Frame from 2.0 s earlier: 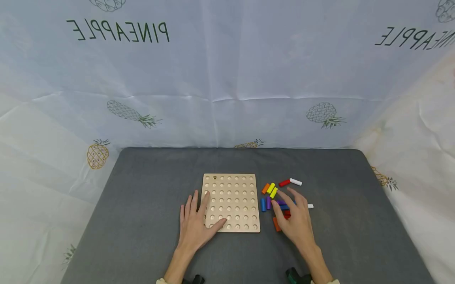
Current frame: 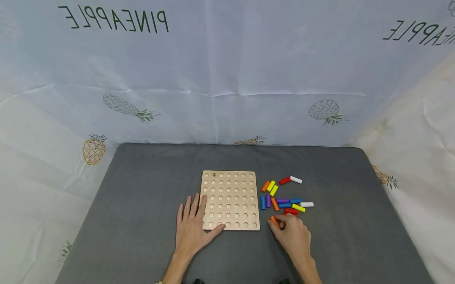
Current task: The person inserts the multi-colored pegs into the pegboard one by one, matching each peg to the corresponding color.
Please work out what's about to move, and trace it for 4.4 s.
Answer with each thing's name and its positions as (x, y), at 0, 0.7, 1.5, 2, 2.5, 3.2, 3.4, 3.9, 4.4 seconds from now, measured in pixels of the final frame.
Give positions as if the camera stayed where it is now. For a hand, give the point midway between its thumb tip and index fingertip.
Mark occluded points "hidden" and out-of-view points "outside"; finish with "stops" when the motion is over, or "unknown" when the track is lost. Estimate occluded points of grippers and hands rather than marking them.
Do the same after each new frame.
orange peg: (274, 222) (277, 217) (261, 194) (248, 184) (242, 173) (239, 169) stops
right hand: (272, 224) (273, 217) (258, 197) (246, 185) (241, 175) (237, 170) stops

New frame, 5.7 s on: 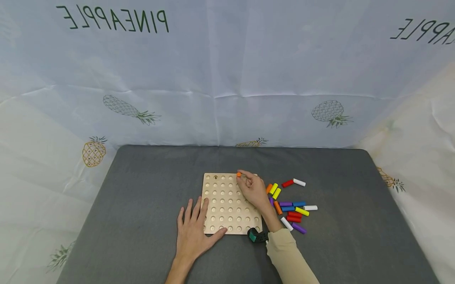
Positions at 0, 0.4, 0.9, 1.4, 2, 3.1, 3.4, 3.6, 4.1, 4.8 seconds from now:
orange peg: (269, 189) (269, 189) (269, 189) (269, 189) (270, 187) (266, 186) (265, 185) (265, 184) (262, 181) (256, 174)
right hand: (237, 176) (239, 176) (255, 180) (267, 185) (269, 188) (265, 187) (264, 186) (264, 184) (260, 180) (254, 176)

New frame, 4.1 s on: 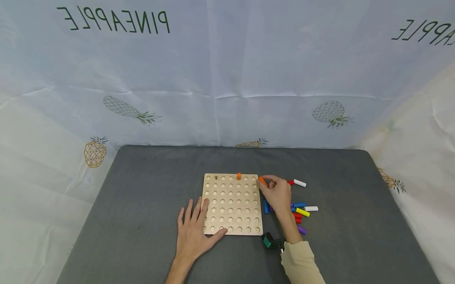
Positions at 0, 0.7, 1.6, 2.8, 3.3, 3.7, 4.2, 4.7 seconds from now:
orange peg: (262, 181) (257, 175) (249, 174) stops
right hand: (260, 181) (255, 177) (247, 176) (245, 177) (245, 177) (246, 178) (247, 178) (255, 183)

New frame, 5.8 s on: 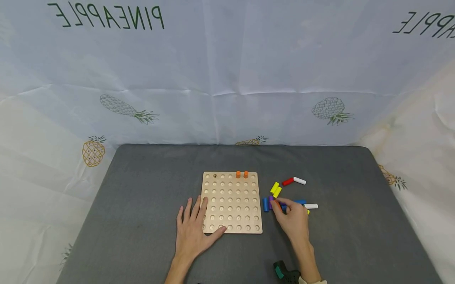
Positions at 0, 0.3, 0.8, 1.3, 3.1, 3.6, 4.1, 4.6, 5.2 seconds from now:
orange peg: hidden (275, 202) (277, 205) (277, 204) (263, 182) (258, 177) (256, 175) stops
right hand: (275, 203) (277, 205) (277, 206) (276, 206) (261, 185) (257, 180) (254, 177) stops

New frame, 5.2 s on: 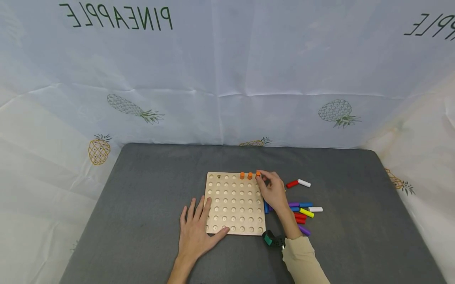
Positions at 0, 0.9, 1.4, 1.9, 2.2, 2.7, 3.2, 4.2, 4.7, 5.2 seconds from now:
purple peg: hidden hidden hidden hidden hidden (270, 202) (271, 203) (273, 198) (268, 193) (260, 188)
right hand: (257, 176) (257, 177) (261, 177) (266, 189) (269, 196) (272, 203) (271, 204) (272, 200) (267, 195) (259, 191)

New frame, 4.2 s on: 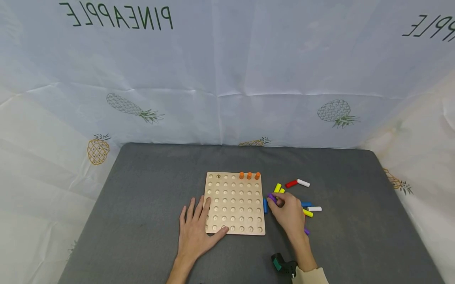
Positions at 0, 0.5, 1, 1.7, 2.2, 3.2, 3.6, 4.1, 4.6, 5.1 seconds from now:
purple peg: (272, 198) (268, 193) (260, 188) (249, 184) (244, 181) stops
right hand: (271, 200) (266, 195) (258, 191) (247, 186) (242, 184) (241, 184) (240, 185) (241, 184) (243, 188) (260, 195)

